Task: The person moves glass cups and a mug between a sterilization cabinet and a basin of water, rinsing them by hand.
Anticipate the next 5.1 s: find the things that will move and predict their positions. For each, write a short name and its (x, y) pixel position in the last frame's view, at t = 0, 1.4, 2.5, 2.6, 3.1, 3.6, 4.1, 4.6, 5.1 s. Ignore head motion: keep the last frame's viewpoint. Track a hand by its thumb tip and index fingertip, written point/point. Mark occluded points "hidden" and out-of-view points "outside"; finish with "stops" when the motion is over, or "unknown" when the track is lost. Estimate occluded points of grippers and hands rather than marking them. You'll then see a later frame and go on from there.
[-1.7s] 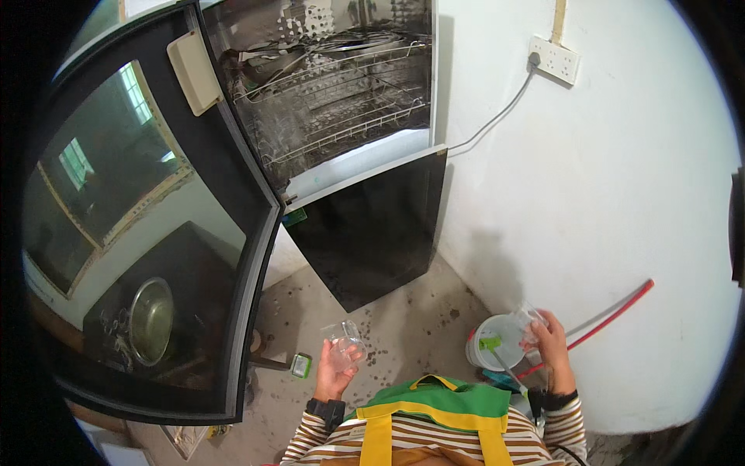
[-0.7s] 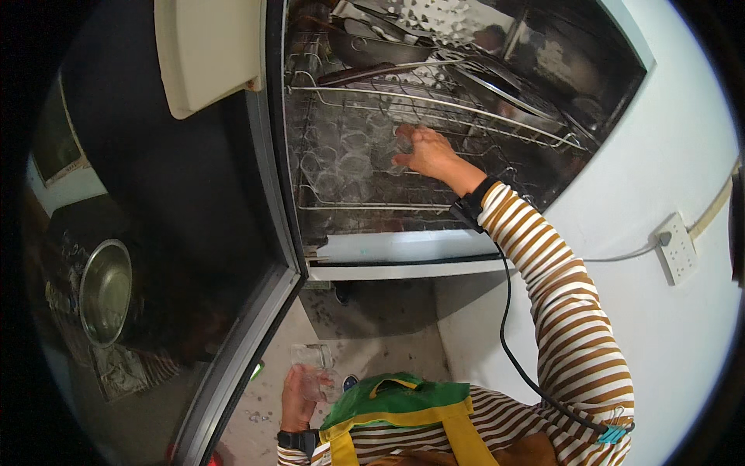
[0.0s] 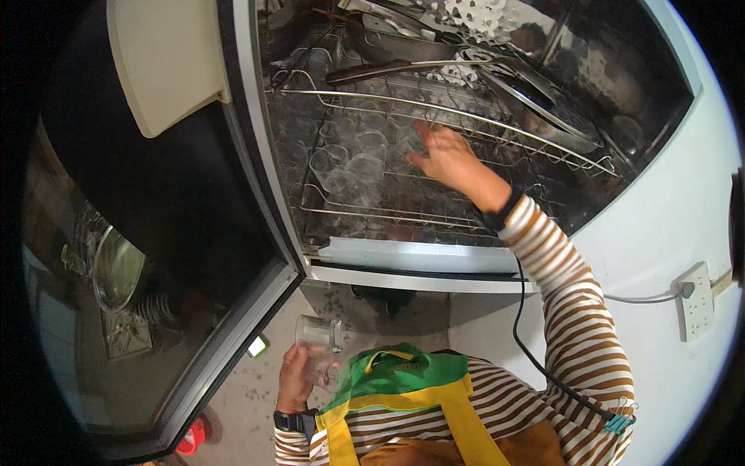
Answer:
thick-bottomed square clear glass: (319, 333) (322, 330) (408, 212) (418, 183) (403, 181) (405, 180) (403, 190) (408, 187) (410, 190)
wide-mouthed clear glass cup: (325, 370) (334, 372) (389, 297) (375, 297) (355, 319) (356, 312) (364, 312) (363, 294) (401, 268)
left hand: (301, 347)/(315, 348) (298, 351)/(319, 350) (359, 251)/(383, 233) (345, 258)/(369, 246) (322, 286)/(350, 290) (319, 278)/(352, 284) (331, 278)/(360, 284) (331, 279)/(352, 266) (387, 264)/(386, 230)
right hand: (415, 162)/(419, 132) (407, 156)/(411, 150) (424, 237)/(410, 186) (429, 198)/(419, 163) (401, 181)/(401, 153) (414, 187)/(410, 144) (416, 204)/(403, 153) (427, 193)/(414, 154) (417, 282)/(392, 233)

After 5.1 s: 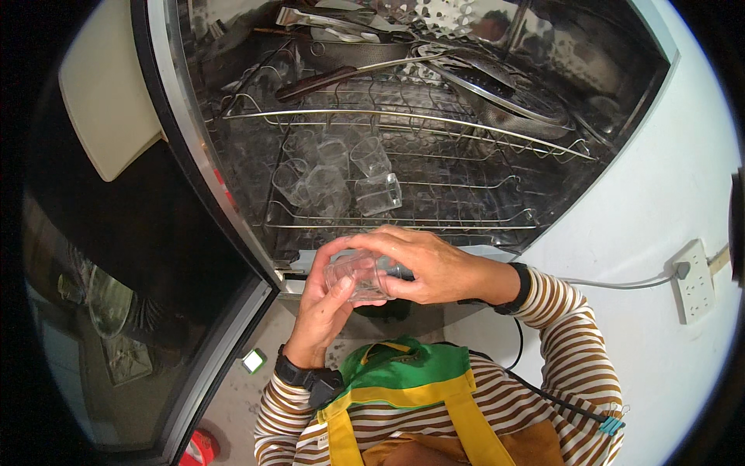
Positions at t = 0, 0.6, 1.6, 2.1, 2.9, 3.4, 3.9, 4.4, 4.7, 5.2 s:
wide-mouthed clear glass cup: (363, 276) (390, 249) (391, 120) (388, 118) hidden hidden hidden hidden hidden hidden
left hand: (347, 274)/(349, 239) (346, 255)/(377, 227) (284, 364)/(292, 358) (289, 368)/(295, 360) (306, 376)/(311, 368) (316, 404)/(320, 397) outside outside unknown
right hand: (380, 289)/(349, 243) (387, 289)/(386, 213) (395, 140)/(393, 110) (390, 135)/(387, 109) (392, 135)/(386, 113) (416, 142)/(417, 131) (308, 421)/(294, 398) (252, 404)/(247, 388) (250, 394)/(246, 379) (253, 401)/(257, 391)

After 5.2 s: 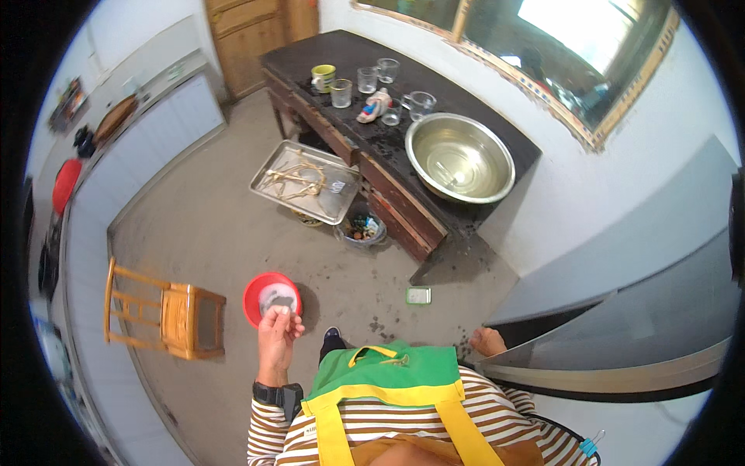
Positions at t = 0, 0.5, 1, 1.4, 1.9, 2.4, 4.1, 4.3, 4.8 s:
clear glass mug: (456, 178) (456, 178) (456, 178) (456, 178) (450, 175) (463, 165) stops
small plain clear glass: (392, 114) (392, 114) (392, 114) (392, 114) (392, 114) (392, 114) (397, 110) (444, 99) (472, 127)
left hand: (282, 306)/(288, 316) (333, 173)/(332, 177) (445, 163)/(447, 158) (445, 160)/(446, 158) (438, 185)/(458, 182) (464, 161)/(459, 173) (392, 121)/(409, 114) (436, 115)/(451, 98) (464, 130)/(477, 124)
right hand: (471, 340)/(476, 335) (435, 361)/(444, 357) (437, 338)/(445, 338) (430, 346)/(437, 348) (430, 324)/(438, 324) (501, 214)/(508, 208) (475, 188)/(489, 167) (459, 142)/(478, 118) (466, 144)/(488, 123)

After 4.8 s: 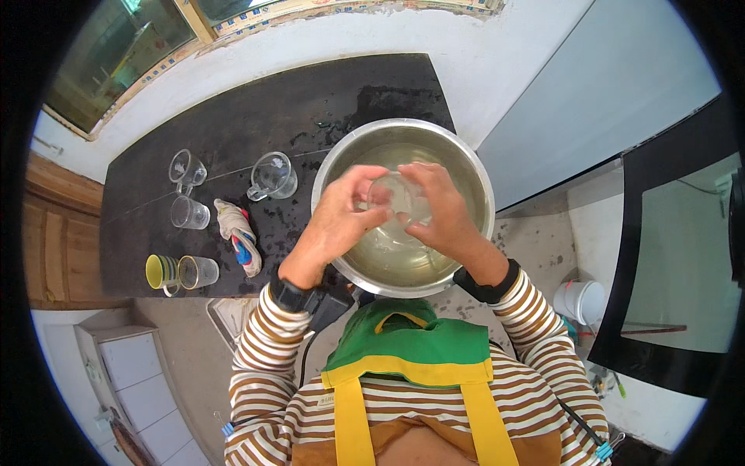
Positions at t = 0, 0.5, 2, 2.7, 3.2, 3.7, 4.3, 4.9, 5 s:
small plain clear glass: (393, 198) (393, 186) (436, 181) (438, 173) (426, 181) (430, 169) hidden hidden hidden
gold-rimmed ribbed glass: (198, 273) (198, 273) (198, 273) (198, 273) (198, 273) (199, 269) (217, 225) (390, 202) (388, 202)
left hand: (386, 209)/(387, 176) (375, 168)/(375, 179) (426, 176)/(438, 179) (435, 188)/(430, 178) (249, 226)/(238, 213) (211, 267)/(185, 255) (227, 228)/(194, 201) (401, 212)/(385, 192) (401, 211)/(385, 193)
right hand: (403, 218)/(406, 167) (399, 213)/(403, 164) (436, 156)/(430, 168) (436, 147)/(432, 159) (421, 165)/(426, 161) (436, 177)/(440, 152) (387, 218)/(373, 169) (393, 232)/(382, 179) (394, 229)/(380, 181)

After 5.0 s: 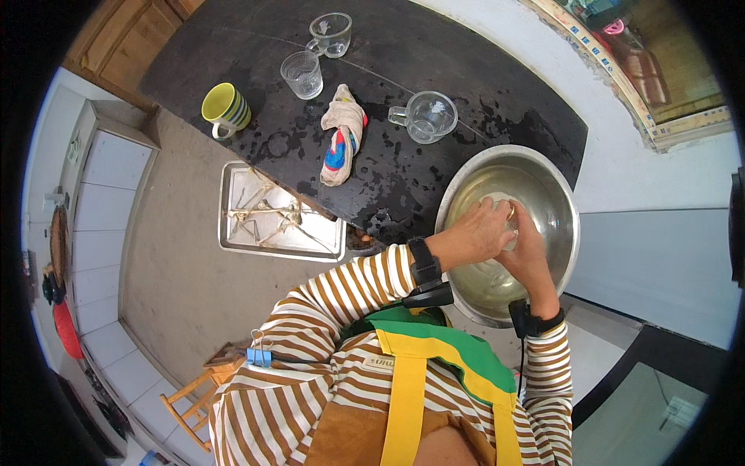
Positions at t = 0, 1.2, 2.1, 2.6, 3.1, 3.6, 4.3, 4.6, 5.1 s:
small plain clear glass: hidden hidden hidden hidden (550, 248) (549, 271) (531, 367) (492, 428) outside
gold-rimmed ribbed glass: (505, 221) (518, 219) (520, 204) (517, 221) (514, 233) (519, 229) (545, 276) (519, 390) (510, 385)
left hand: (509, 237)/(506, 211) (509, 195)/(511, 206) (519, 184)/(520, 199) (506, 179)/(503, 201) (508, 190)/(501, 211) (505, 187)/(497, 204) (544, 260)/(547, 251) (532, 376)/(525, 375) (523, 372)/(516, 373)
right hand: (490, 245)/(513, 201) (508, 234)/(525, 196) (519, 232)/(544, 193) (503, 242)/(513, 208) (561, 243)/(552, 219) (568, 267)/(549, 250) (542, 375)/(545, 342) (497, 431)/(502, 416) outside/(487, 464)

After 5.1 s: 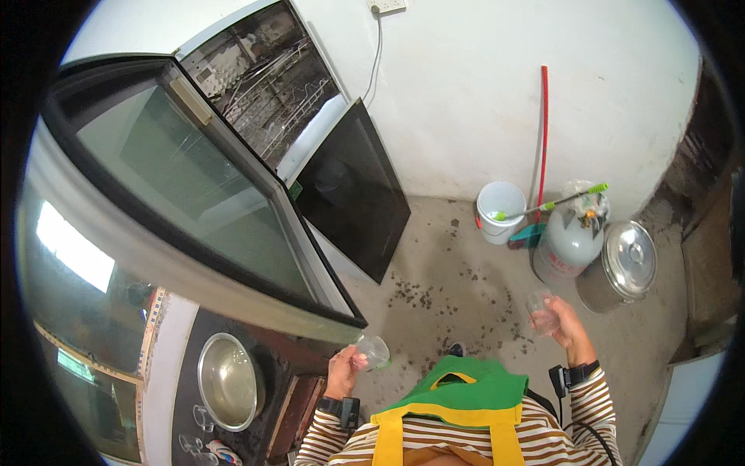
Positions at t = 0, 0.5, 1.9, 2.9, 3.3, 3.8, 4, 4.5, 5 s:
small plain clear glass: (542, 312) (493, 197) (301, 103) (252, 139) (254, 139) hidden hidden hidden hidden
gold-rimmed ribbed glass: (369, 353) (407, 299) (363, 235) (346, 237) (344, 226) (349, 227) stops
left hand: (351, 346)/(355, 350) (388, 296)/(394, 304) (350, 243)/(356, 244) (336, 245)/(343, 246) (334, 234)/(342, 234) (342, 234)/(348, 234) stops
right hand: (546, 304)/(542, 295) (488, 198)/(489, 179) (302, 104)/(291, 100) (265, 139)/(247, 137) (266, 139)/(249, 137) (265, 135)/(246, 132) (261, 136)/(244, 130) (258, 139)/(246, 130) (253, 133)/(246, 132)

